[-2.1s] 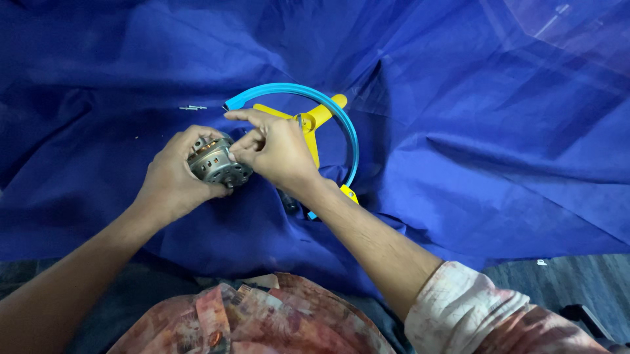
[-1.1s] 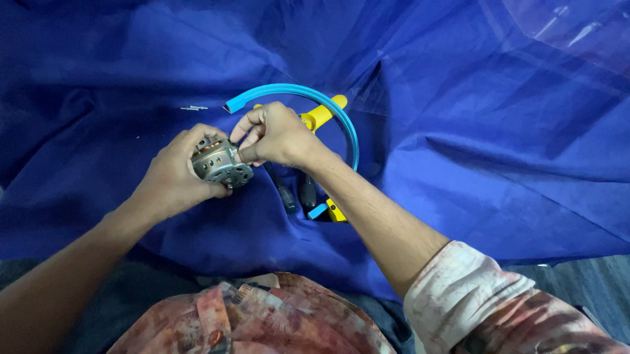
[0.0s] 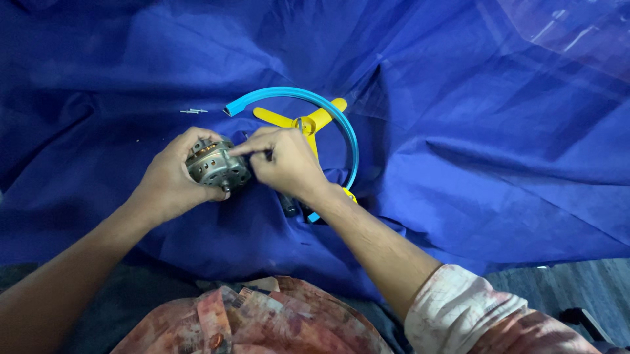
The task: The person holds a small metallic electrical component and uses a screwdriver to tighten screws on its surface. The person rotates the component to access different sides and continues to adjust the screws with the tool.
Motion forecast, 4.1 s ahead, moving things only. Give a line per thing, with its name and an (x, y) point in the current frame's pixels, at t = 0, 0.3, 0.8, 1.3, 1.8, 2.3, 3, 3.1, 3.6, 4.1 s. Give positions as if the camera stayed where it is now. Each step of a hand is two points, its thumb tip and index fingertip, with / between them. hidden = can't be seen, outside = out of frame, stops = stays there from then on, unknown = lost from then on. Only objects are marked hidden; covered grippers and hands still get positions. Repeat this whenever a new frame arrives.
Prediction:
small metal electric motor: (217, 165) (213, 168) (227, 150) (229, 128) (227, 141) (225, 142) (201, 141) (200, 140) (204, 143) (206, 141)
black-handled screwdriver: (287, 204) (287, 204) (287, 204) (287, 204) (287, 204) (287, 204) (265, 161) (268, 152) (250, 158) (245, 158)
left hand: (225, 199)/(219, 147) (215, 202)/(220, 151) (197, 165)/(186, 110) (244, 136)/(212, 119) (222, 142)/(207, 126) (230, 153)/(202, 130) (201, 151)/(177, 124) (201, 149)/(177, 125) (206, 151)/(184, 124) (209, 153)/(184, 125)
right hand: (257, 156)/(232, 150) (239, 200)/(225, 124) (218, 172)/(242, 139) (236, 135)/(253, 127) (222, 174)/(236, 133) (236, 179)/(247, 170) (270, 181)/(281, 175) (269, 167)/(284, 165) (262, 164)/(277, 174) (254, 166)/(270, 170)

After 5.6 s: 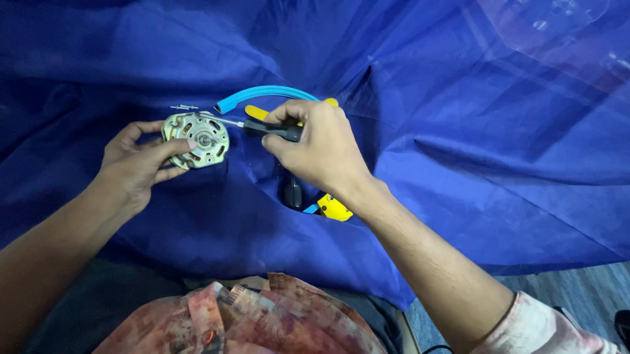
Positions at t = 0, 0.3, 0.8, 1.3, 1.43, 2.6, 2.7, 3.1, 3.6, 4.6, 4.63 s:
black-handled screwdriver: (251, 127) (230, 127) (227, 128) (223, 126) (222, 125) (226, 134) (227, 134) (220, 131) (218, 132) (218, 126) (217, 125)
left hand: (190, 144)/(171, 128) (192, 143)/(171, 126) (197, 147)/(173, 125) (200, 146)/(178, 124) (200, 146)/(177, 124) (208, 149)/(183, 119) (207, 152)/(183, 122) (204, 149)/(182, 122) stops
right hand: (272, 141)/(275, 126) (242, 137)/(242, 120) (239, 137)/(237, 120) (243, 139)/(241, 117) (242, 138)/(242, 117) (245, 149)/(264, 132) (248, 147)/(264, 133) (239, 137)/(255, 135) (237, 136)/(256, 139) (247, 131)/(260, 121) (246, 130)/(259, 121)

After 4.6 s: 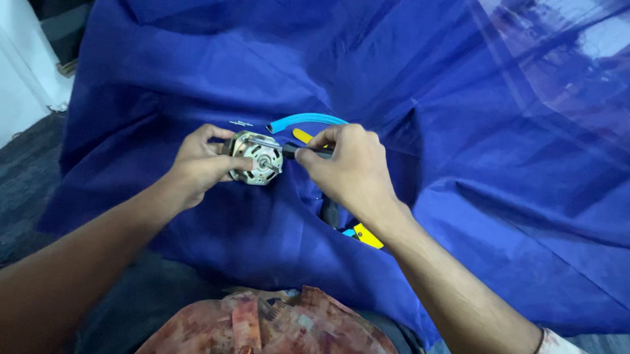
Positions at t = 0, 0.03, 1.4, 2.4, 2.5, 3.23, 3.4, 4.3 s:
right hand: (304, 157)/(314, 149) (303, 156)/(313, 149) (290, 161)/(305, 152) (287, 174)/(288, 142) (297, 173)/(299, 155) (285, 183)/(306, 161) (290, 169)/(305, 161) (290, 168)/(305, 162)

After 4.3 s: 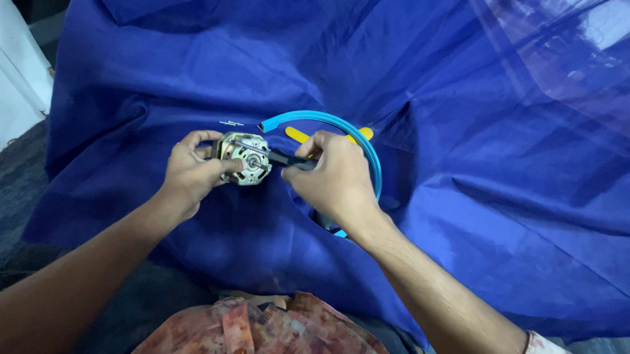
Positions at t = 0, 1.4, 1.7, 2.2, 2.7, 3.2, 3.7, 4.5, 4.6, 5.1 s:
right hand: (285, 169)/(301, 162) (290, 163)/(302, 169) (291, 179)/(304, 175) (288, 174)/(301, 174) (288, 167)/(298, 165) (286, 173)/(304, 165) (283, 187)/(308, 160) (287, 164)/(313, 136) (287, 183)/(314, 137) (290, 171)/(310, 148)

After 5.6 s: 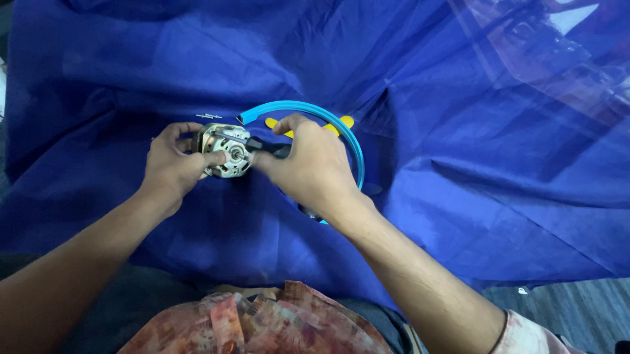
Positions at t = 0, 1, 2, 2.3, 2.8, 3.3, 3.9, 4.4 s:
black-handled screwdriver: (255, 144) (257, 149) (255, 147) (260, 145) (259, 146) (256, 150) (256, 158) (257, 158)
right hand: (255, 159)/(279, 129) (265, 166)/(281, 154) (267, 150)/(279, 153) (271, 160)/(284, 154) (271, 161)/(279, 149) (269, 161)/(279, 167) (256, 176)/(282, 153) (263, 173)/(282, 159)

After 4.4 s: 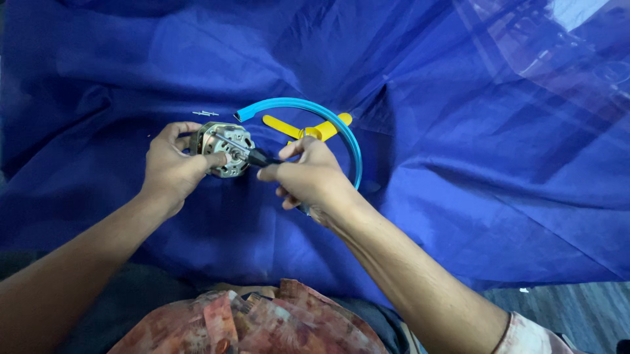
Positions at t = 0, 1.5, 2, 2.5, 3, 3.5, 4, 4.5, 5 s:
right hand: (262, 171)/(281, 157) (271, 160)/(282, 166) (257, 180)/(289, 167) (264, 173)/(283, 166) (271, 176)/(290, 161) (272, 170)/(286, 162) (271, 163)/(286, 163) (266, 163)/(284, 167) (275, 164)/(284, 148)

